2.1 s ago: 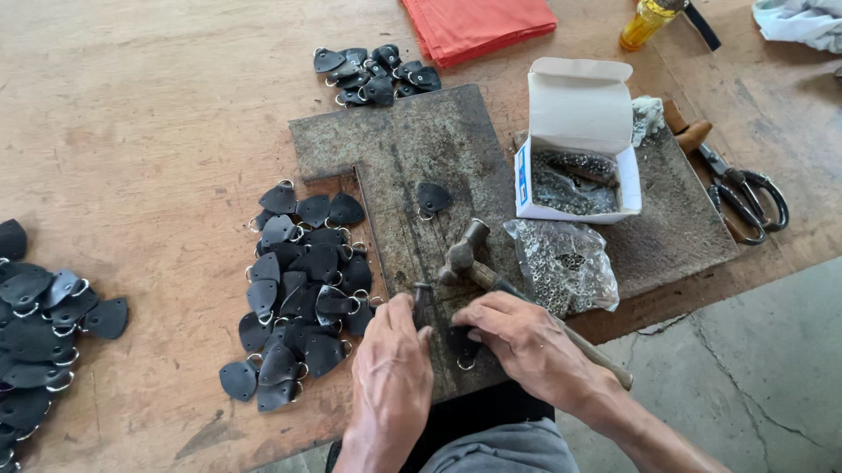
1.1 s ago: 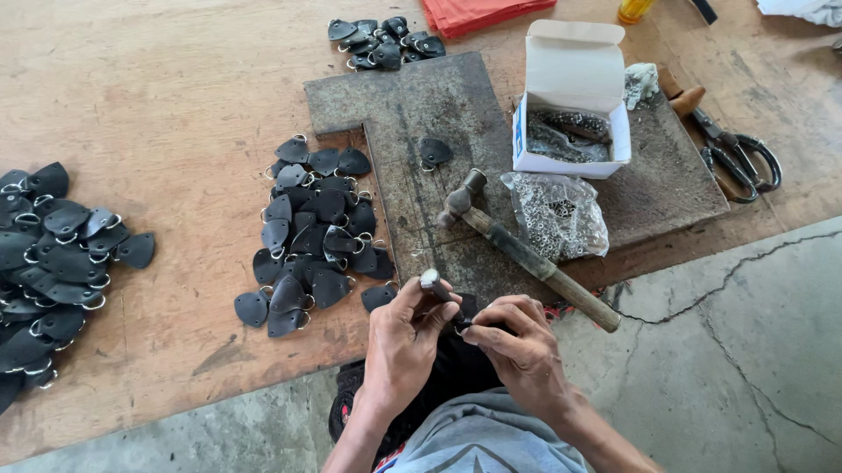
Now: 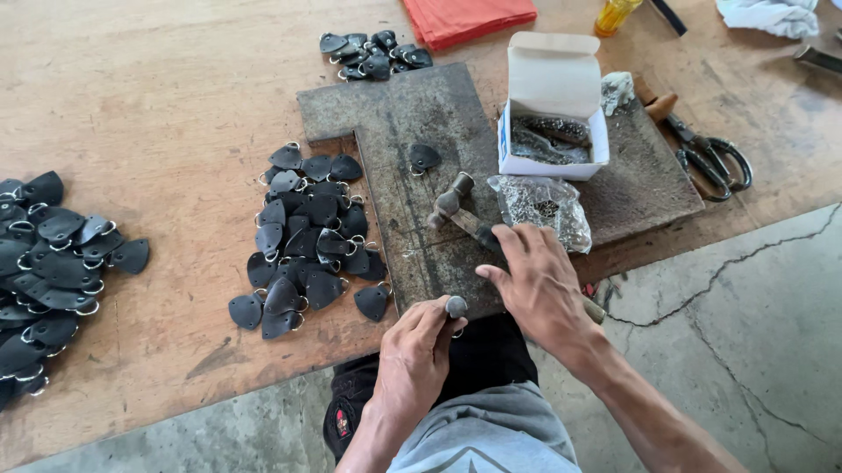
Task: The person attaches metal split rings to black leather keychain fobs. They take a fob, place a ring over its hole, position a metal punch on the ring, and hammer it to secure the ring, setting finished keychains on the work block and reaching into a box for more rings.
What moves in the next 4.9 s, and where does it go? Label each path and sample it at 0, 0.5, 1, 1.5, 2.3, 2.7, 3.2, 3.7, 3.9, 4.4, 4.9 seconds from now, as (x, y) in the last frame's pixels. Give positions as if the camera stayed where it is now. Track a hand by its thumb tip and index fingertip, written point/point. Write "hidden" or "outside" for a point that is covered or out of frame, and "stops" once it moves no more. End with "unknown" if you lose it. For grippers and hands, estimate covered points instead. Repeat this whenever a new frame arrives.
wooden-handled ball-peen hammer: (501, 246) (544, 274) (533, 339) (497, 244) stops
cylindrical metal punch: (455, 310) (457, 320) (459, 316) (425, 290) (415, 286) (415, 286) (413, 285) (446, 253) (435, 253) stops
black leather key fob with ring: (457, 327) (457, 327) (457, 327) (457, 327) (459, 305) (457, 306) (456, 297) (485, 257) (471, 261) (454, 249) (413, 114)
left hand: (456, 321)/(454, 303) (460, 327)/(453, 310) (465, 326)/(464, 315) (436, 296)/(434, 293) (424, 287)/(425, 281) (420, 287)/(420, 281) (420, 284)/(421, 278) (443, 271)/(436, 250) (452, 281)/(446, 240) (457, 271)/(451, 246) (370, 323)/(373, 314)
right hand: (484, 272)/(501, 236) (545, 302)/(563, 308) (552, 361)/(544, 326) (483, 257)/(480, 212) (459, 305)/(460, 290) (458, 303)/(459, 286) (461, 294)/(459, 281) (501, 290)/(499, 276) (486, 287)/(485, 274) (467, 268)/(458, 249) (449, 139)/(442, 110)

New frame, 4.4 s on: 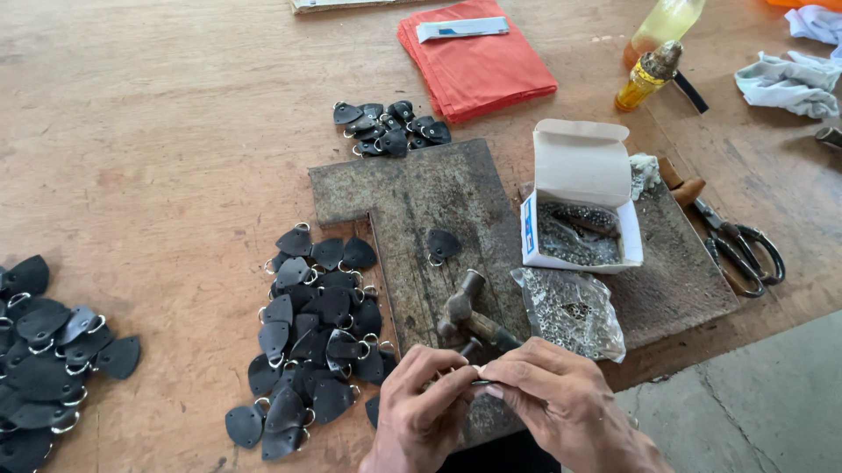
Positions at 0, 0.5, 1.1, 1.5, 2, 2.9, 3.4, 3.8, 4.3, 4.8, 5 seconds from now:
black leather key fob with ring: (483, 381) (432, 207) (396, 158) stops
black leather key fob with ring: hidden (392, 417) (395, 407) (399, 388) (425, 349) (501, 370) (516, 357) (523, 361) (526, 364) (528, 365) (534, 370)
left hand: (481, 390)/(477, 366) (376, 409)/(379, 400) (380, 410)/(393, 399) (399, 398)/(396, 375) (414, 360)/(412, 335) (499, 375)/(486, 358) (508, 370)/(506, 351) (507, 373)/(509, 354) (507, 374)/(512, 358) (512, 373)/(514, 358) (513, 377)/(518, 363)
right hand: (493, 390)/(484, 369) (471, 235)/(463, 199) (410, 221)/(400, 198) (426, 224)/(417, 194) (444, 250)/(436, 226) (570, 316)/(564, 303) (574, 310)/(567, 305) (570, 316)/(564, 305) (564, 319)/(558, 312) (567, 322)/(563, 305) (561, 348)/(544, 338)

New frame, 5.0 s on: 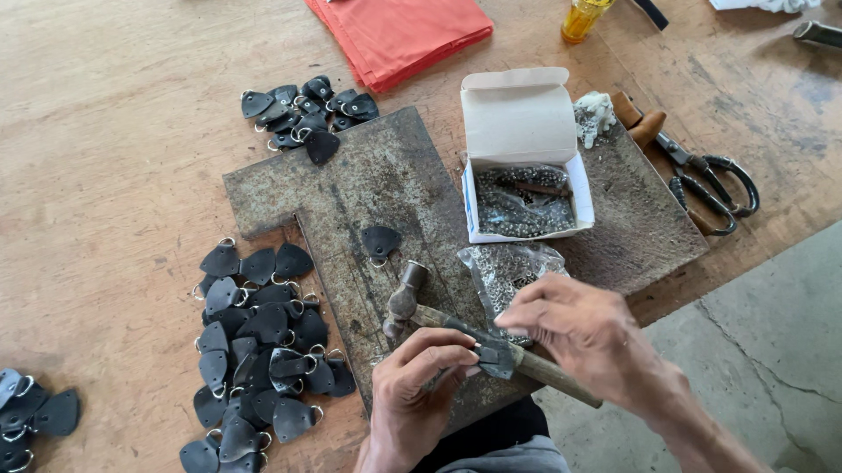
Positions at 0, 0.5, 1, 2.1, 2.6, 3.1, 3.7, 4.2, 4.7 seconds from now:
cylindrical metal punch: hidden hidden hidden hidden hidden hidden (419, 352) (361, 371) (408, 403)
black leather key fob with ring: (493, 357) (490, 358) (490, 301) (478, 290) (468, 301) (469, 327) (487, 384) (424, 408) (434, 418)
left hand: (473, 368)/(472, 355) (473, 358)/(476, 343) (481, 303)/(474, 299) (468, 306)/(470, 297) (459, 324)/(467, 318) (462, 365)/(456, 349) (438, 395)/(408, 369) (383, 404)/(374, 382) (423, 431)/(415, 419)
right hand: (521, 330)/(500, 322) (496, 361)/(482, 324) (531, 198)/(527, 193) (504, 309)/(497, 296) (480, 318)/(475, 311) (464, 352)/(466, 320) (490, 398)/(476, 371) (434, 413)/(413, 392) (448, 453)/(435, 447)

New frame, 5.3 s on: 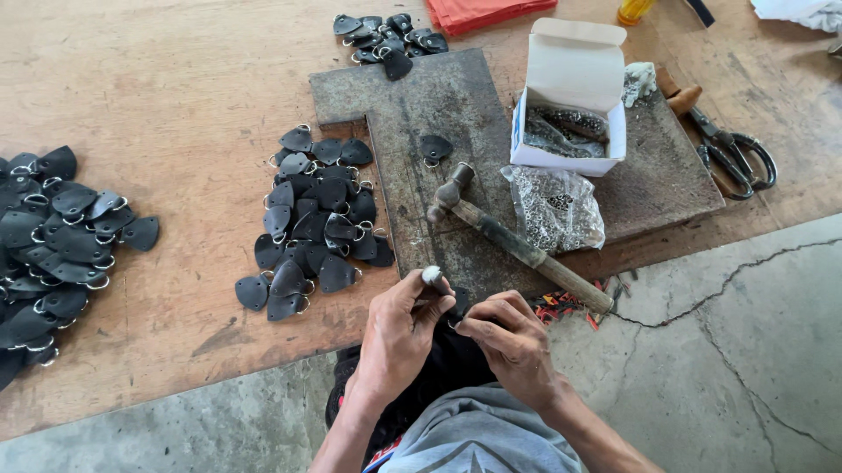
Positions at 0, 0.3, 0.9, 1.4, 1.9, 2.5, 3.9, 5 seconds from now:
wooden-handled ball-peen hammer: (509, 240) (509, 240) (500, 227) (566, 304) (544, 287) (493, 221) stops
cylindrical metal punch: (439, 285) (444, 286) (462, 300) (463, 297) (447, 289) (430, 281) hidden (450, 247)
black leather key fob with ring: (457, 310) (460, 307) (460, 308) (460, 308) (460, 308) (460, 308) (462, 236) (427, 128)
left hand: (451, 298)/(444, 291) (456, 300)/(447, 289) (455, 314)/(461, 294) (462, 309)/(465, 293) (453, 298)/(452, 286) (438, 286)/(435, 282) (464, 245)/(455, 216) (336, 197)/(331, 180)
right hand: (469, 334)/(462, 324) (474, 333)/(465, 324) (484, 230)/(499, 224) (578, 338)/(568, 313) (545, 309)/(543, 275) (466, 275)/(468, 226) (474, 230)/(468, 221) (454, 154)/(454, 140)

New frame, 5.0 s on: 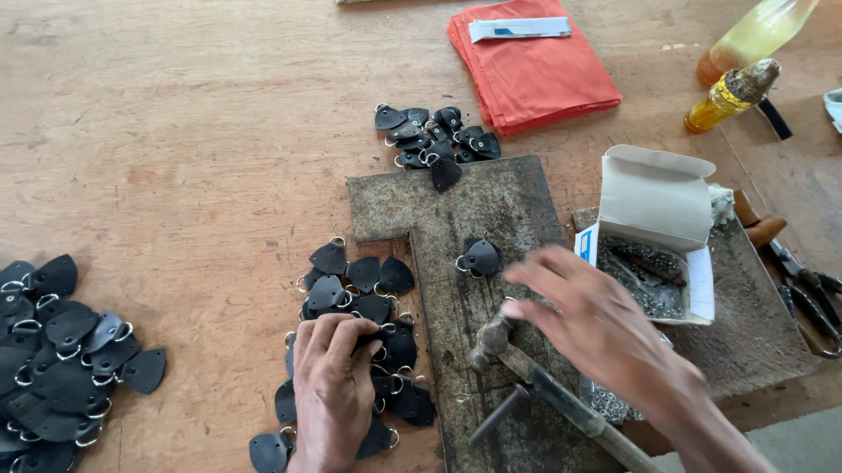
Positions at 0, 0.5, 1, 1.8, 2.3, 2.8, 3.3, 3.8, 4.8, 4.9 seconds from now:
black leather key fob with ring: (367, 338) (373, 337) (521, 399) (525, 401) (524, 418) (536, 424) outside outside (555, 395) (557, 388)
left hand: (374, 343)/(371, 325) (367, 346)/(363, 340) (520, 404)/(515, 362) (530, 411)/(524, 363) (531, 421)/(518, 399) (536, 433)/(532, 405) (526, 458)/(535, 461) (530, 471)/outside (547, 408)/(542, 401) (551, 403)/(547, 394)
right hand: (517, 309)/(514, 282) (625, 358)/(621, 346) (655, 375)/(655, 364) (627, 369)/(624, 361) (621, 372)/(633, 362) (649, 373)/(639, 357) (576, 454)/(576, 425) (571, 464)/(581, 410) (667, 306)/(660, 301) (645, 284)/(640, 280)

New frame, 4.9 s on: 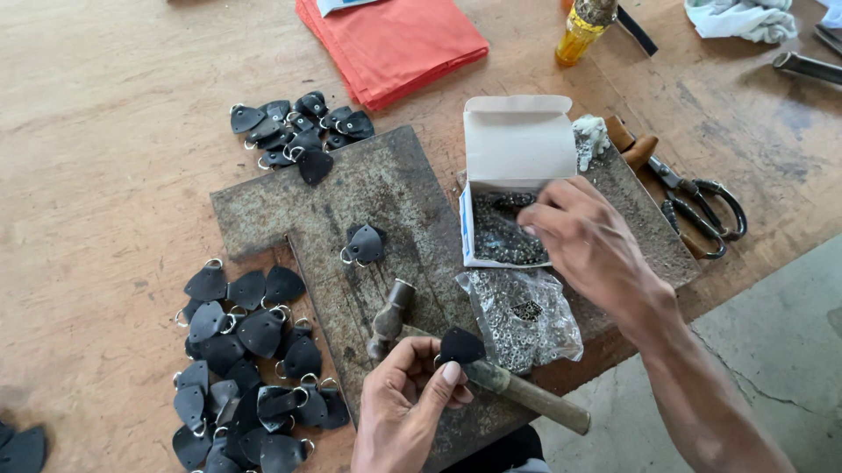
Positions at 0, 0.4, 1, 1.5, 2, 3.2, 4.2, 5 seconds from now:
cylindrical metal punch: (398, 403) (398, 403) (398, 403) (398, 403) (398, 403) (398, 403) (398, 403) (361, 469)
black leather key fob with ring: (460, 347) (453, 339) (443, 352) (424, 370) (434, 354) (454, 372) (457, 424) (434, 416)
left hand: (454, 363)/(455, 355) (442, 360)/(446, 343) (440, 376)/(444, 360) (433, 403)/(431, 381) (427, 378)/(436, 365) (450, 399)/(459, 386) (458, 444)/(443, 427) (406, 443)/(399, 425)
right hand: (530, 225)/(525, 223) (530, 221)/(526, 222) (462, 378)/(455, 372) (436, 391)/(432, 382) (448, 360)/(450, 350) (467, 390)/(466, 384) (473, 431)/(471, 405) outside/(437, 442)

